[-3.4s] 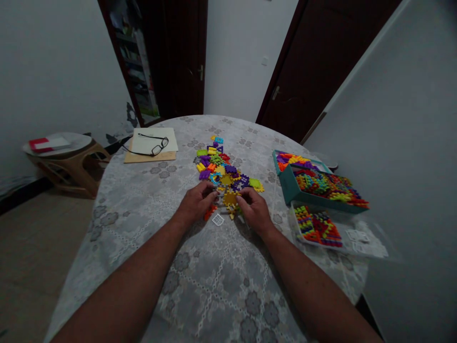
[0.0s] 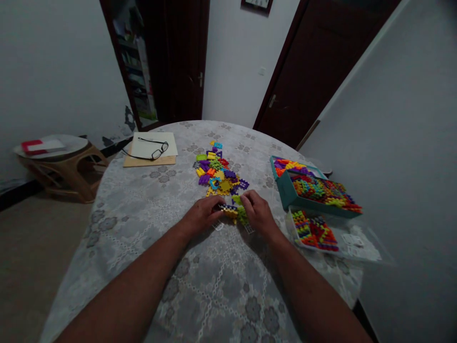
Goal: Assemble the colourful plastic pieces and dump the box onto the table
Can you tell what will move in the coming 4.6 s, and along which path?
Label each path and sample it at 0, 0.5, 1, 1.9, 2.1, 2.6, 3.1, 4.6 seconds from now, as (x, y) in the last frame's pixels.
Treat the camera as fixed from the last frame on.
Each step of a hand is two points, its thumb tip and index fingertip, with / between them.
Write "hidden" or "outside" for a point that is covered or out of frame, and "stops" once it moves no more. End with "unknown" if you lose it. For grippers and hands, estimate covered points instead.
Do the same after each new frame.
stack of toothed square pieces: (228, 211) (227, 210) (227, 210) (229, 208) (227, 209) (238, 204) (321, 187) hidden
lime green square piece: (238, 200) (229, 204) hidden hidden hidden hidden hidden hidden
yellow square piece: (260, 193) (260, 193) (253, 194) (234, 202) hidden hidden hidden hidden
left hand: (222, 213)/(225, 207) (222, 212)/(226, 205) (225, 212)/(225, 206) (221, 212)/(226, 201) (221, 211)/(226, 202) (225, 207)/(224, 199) (224, 204)/(222, 201) (207, 190)/(207, 184)
right hand: (242, 197)/(242, 203) (233, 203)/(229, 207) (249, 198)/(254, 196) (238, 204)/(234, 205) (232, 209)/(229, 205) (238, 208)/(239, 200) (319, 190)/(317, 183) (245, 194)/(243, 182)

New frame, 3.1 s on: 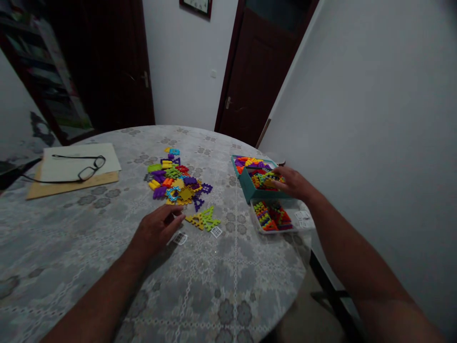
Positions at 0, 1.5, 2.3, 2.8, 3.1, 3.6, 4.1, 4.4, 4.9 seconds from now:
pile of colourful plastic pieces: (174, 182) (174, 182) (174, 182) (174, 184) (177, 186) (192, 208) (194, 217) (193, 215) (195, 201)
small white square frame: (180, 238) (180, 238) (180, 238) (180, 238) (180, 238) (180, 238) (180, 238) (180, 238) (191, 229)
orange triangle piece: hidden (165, 246) (165, 246) (165, 246) (165, 246) (165, 246) (165, 246) (165, 246) (186, 233)
left hand: (183, 217)/(182, 213) (162, 205)/(162, 199) (178, 154)/(171, 147) (179, 158)/(173, 159) (178, 169)/(175, 169) (194, 180)/(191, 182) (181, 198)/(181, 197) (168, 275)/(169, 223) (196, 237)/(191, 207)
right hand: (271, 181)/(269, 175) (206, 200)/(204, 188) (197, 189)/(197, 182) (197, 190)/(196, 183) (197, 189)/(195, 183) (203, 191)/(198, 189) (212, 217)/(210, 205) (210, 259)/(210, 224) (205, 222)/(209, 204)

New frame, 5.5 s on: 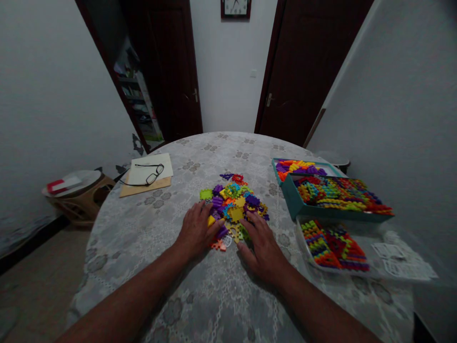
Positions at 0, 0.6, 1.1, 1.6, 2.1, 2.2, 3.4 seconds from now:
small white square frame: (252, 257) (252, 257) (252, 257) (252, 257) (251, 254) (251, 255) (243, 243)
lime green triangle piece: (243, 232) (257, 236) stops
left hand: (218, 221)/(214, 206) (240, 177)/(235, 171) (232, 186)/(231, 186) (214, 248)/(218, 241) (217, 254)/(217, 246) (217, 255)/(217, 247) (229, 245)/(229, 244)
right hand: (242, 242)/(241, 221) (252, 239)/(248, 223) (264, 232)/(253, 217) (279, 238)/(265, 230) (249, 260)/(243, 250) (248, 264)/(245, 256) (242, 249)/(244, 250)

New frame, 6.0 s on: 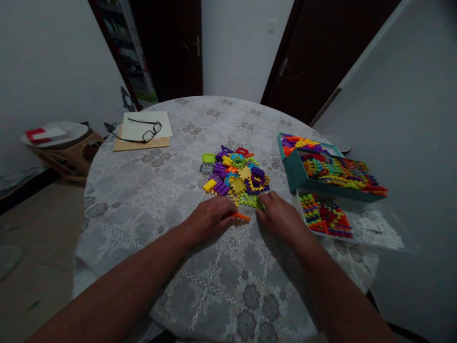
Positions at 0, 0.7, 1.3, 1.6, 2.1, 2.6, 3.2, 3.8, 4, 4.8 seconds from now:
orange triangle piece: (241, 217) (242, 224) (238, 224) (239, 224) (238, 222) (239, 223) (240, 223) (241, 220) (242, 220) (259, 206)
lime green triangle piece: (256, 202) (256, 218) (240, 222) (240, 222) (238, 218) (239, 220) (240, 219) (240, 216) (242, 216) (260, 202)
lime green triangle piece: (245, 200) (245, 200) (246, 201) (250, 205) (238, 214) (238, 217) (239, 216) (240, 213) (242, 213) (260, 200)
yellow triangle piece: (234, 198) (234, 198) (234, 198) (234, 198) (234, 198) (236, 198) (248, 203) (243, 209) (242, 210) (262, 197)
left hand: (239, 219)/(235, 218) (237, 224)/(236, 222) (237, 225)/(230, 223) (238, 225)/(231, 223) (234, 221)/(233, 217) (232, 223)/(232, 220) (233, 220)/(234, 216) (236, 220)/(234, 217) (235, 219)/(234, 217) (235, 216)/(232, 205)
right hand: (261, 211)/(259, 205) (267, 226)/(261, 225) (250, 208)/(244, 204) (255, 213)/(254, 213) (246, 218)/(243, 220) (241, 206)/(234, 200) (256, 209)/(255, 209) (251, 213)/(244, 212) (250, 215)/(239, 214) (265, 212)/(264, 204)

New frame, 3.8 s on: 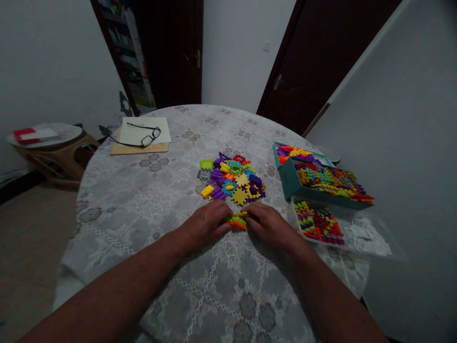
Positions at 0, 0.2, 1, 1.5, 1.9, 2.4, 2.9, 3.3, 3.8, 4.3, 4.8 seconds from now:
orange triangle piece: (238, 226) (239, 226) (255, 212) (335, 212) (329, 224) (325, 226) (320, 227) stops
lime green triangle piece: (238, 222) (239, 222) (256, 209) (335, 210) hidden hidden hidden hidden hidden hidden hidden
lime green triangle piece: (238, 219) (239, 219) (255, 206) (333, 208) hidden hidden hidden hidden hidden hidden hidden
yellow triangle piece: (241, 215) (240, 217) (260, 204) hidden hidden hidden hidden hidden hidden hidden hidden
yellow ridged block: (207, 191) (207, 191) (207, 191) (207, 191) (207, 191) (207, 191) (207, 189) (215, 199) hidden hidden hidden
left hand: (233, 226)/(231, 223) (232, 225)/(231, 223) (232, 222)/(229, 211) (231, 221)/(228, 214) (232, 221)/(228, 215) (221, 206)/(221, 203) (211, 196)/(209, 182) (213, 199)/(216, 192) (219, 199)/(216, 190) (224, 194)/(223, 186) (222, 193)/(222, 185)
right hand: (248, 219)/(241, 218) (248, 222)/(236, 220) (262, 218)/(261, 211) (336, 214)/(338, 206) (327, 226)/(331, 220) (328, 224)/(323, 218) (236, 233)/(233, 229) (233, 220)/(228, 216) stops

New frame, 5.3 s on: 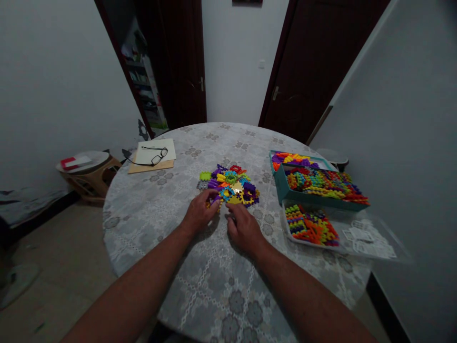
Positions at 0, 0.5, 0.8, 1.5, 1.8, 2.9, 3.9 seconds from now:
yellow ridged block: hidden hidden hidden hidden hidden (225, 215) (237, 206)
purple ridged block: (214, 199) (222, 215) (225, 221) (219, 228) (217, 233) (229, 223) (241, 216)
left hand: (218, 202)/(219, 195) (227, 220)/(232, 198) (232, 227)/(234, 200) (224, 209)/(233, 200) (224, 216)/(232, 203) (216, 196)/(221, 183) (221, 194)/(223, 188)
right hand: (230, 219)/(225, 207) (228, 227)/(222, 210) (229, 231)/(224, 221) (221, 232)/(214, 219) (220, 240)/(214, 225) (227, 226)/(223, 213) (236, 215)/(234, 206)

